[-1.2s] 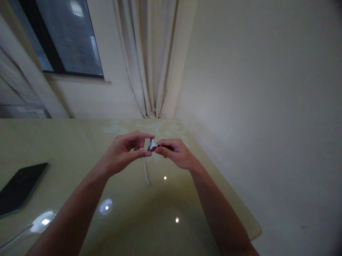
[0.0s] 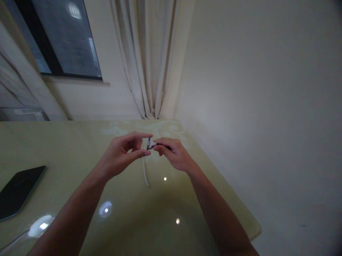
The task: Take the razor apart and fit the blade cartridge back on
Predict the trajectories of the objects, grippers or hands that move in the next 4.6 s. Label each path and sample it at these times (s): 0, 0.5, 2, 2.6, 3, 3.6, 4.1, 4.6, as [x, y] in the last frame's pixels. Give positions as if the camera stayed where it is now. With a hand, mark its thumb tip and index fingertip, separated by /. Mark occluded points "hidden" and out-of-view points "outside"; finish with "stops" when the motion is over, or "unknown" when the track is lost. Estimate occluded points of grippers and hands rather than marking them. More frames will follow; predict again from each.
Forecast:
black and silver razor handle: [161, 145] [162, 145] [185, 160] [186, 160] stops
razor blade cartridge: [148, 144] [149, 144] [180, 161] [180, 161] [180, 161] [165, 156] [146, 149] [146, 149]
white toothbrush: [145, 171] [145, 171] [147, 169] [173, 159] [188, 150] [183, 154] [158, 138] [158, 140]
left hand: [151, 151]/[152, 137] [152, 151]/[153, 136] [149, 165]/[143, 172] [175, 155]/[172, 161] [179, 161]/[175, 156] [166, 160]/[164, 152] [147, 154]/[146, 143] [147, 153]/[145, 142]
right hand: [153, 147]/[150, 150] [154, 146]/[151, 150] [183, 154]/[181, 157] [177, 151]/[175, 157] [185, 148]/[183, 151] [176, 154]/[174, 156] [148, 145]/[148, 152] [148, 146]/[150, 153]

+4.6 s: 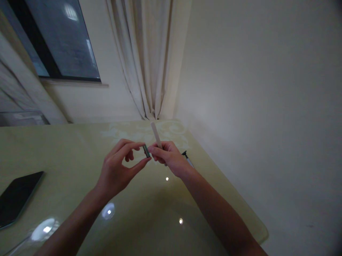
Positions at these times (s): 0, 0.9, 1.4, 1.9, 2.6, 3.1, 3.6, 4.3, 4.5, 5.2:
razor blade cartridge: [146, 151] [145, 148] [147, 146] [151, 149] [149, 147] [150, 146] [141, 143] stops
white toothbrush: [159, 142] [161, 138] [160, 137] [159, 139] [153, 143] [156, 142] [152, 143] [152, 147] stops
left hand: [147, 155]/[145, 145] [143, 152]/[142, 149] [146, 150]/[144, 149] [154, 154]/[151, 143] [152, 151]/[149, 145] [153, 153]/[150, 143] [145, 146]/[140, 140] stops
right hand: [148, 148]/[151, 155] [151, 146]/[149, 150] [151, 142]/[152, 146] [152, 145]/[154, 147] [146, 150]/[152, 155] [145, 149]/[149, 153] [151, 141]/[147, 148] [151, 144]/[147, 150] [152, 144]/[147, 150] [154, 145]/[149, 152]

